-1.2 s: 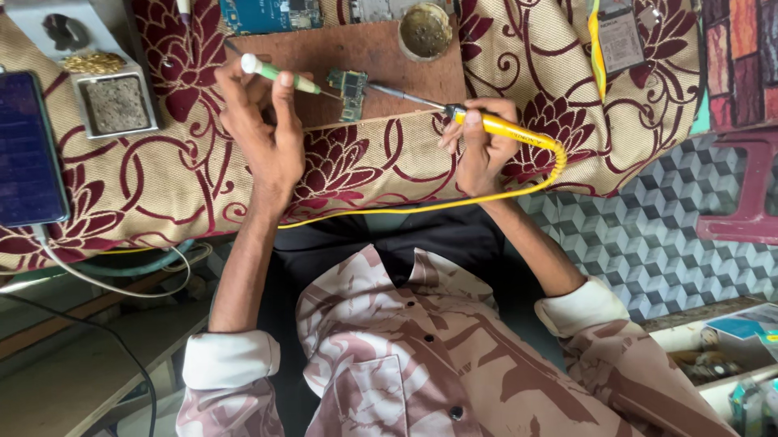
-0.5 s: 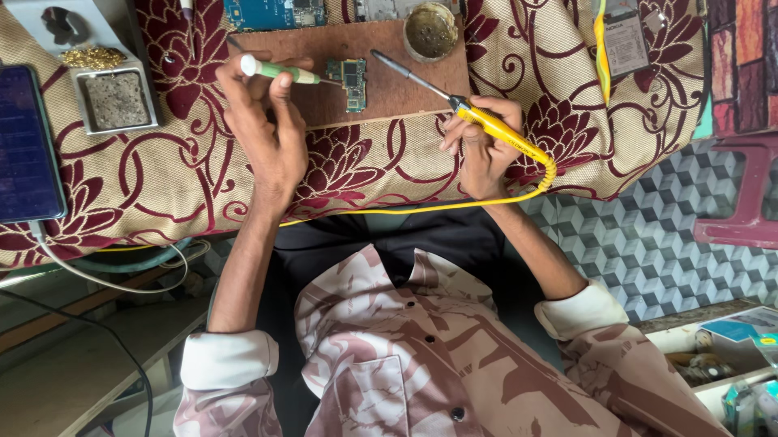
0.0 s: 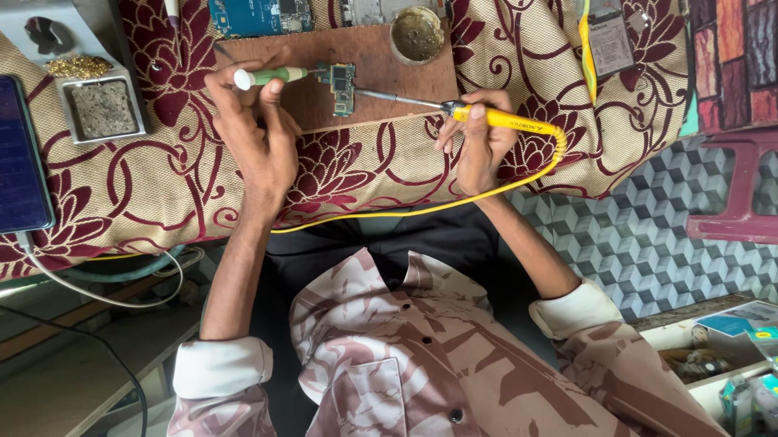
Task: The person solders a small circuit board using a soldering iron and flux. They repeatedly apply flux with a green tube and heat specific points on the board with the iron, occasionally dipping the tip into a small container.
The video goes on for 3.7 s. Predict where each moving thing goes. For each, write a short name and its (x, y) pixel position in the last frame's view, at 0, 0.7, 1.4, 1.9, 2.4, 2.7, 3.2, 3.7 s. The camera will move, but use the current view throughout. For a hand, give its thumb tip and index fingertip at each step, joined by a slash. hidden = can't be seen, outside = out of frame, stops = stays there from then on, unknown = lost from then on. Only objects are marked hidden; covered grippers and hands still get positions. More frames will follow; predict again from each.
green flux tube with white plunger: (272, 76) (275, 79) (283, 81) (293, 83) (277, 88) (268, 108) (297, 134) (268, 109)
left hand: (269, 78)/(253, 71) (274, 77)/(258, 73) (279, 79)/(261, 71) (292, 81)/(268, 73) (274, 85)/(256, 76) (269, 97)/(256, 103) (297, 129)/(282, 136) (268, 125)/(262, 114)
right hand: (480, 110)/(467, 104) (474, 111)/(461, 106) (475, 112)/(463, 106) (460, 97)/(455, 97) (482, 92)/(464, 91) (483, 96)/(468, 95) (480, 95)/(460, 90) (473, 97)/(455, 103)

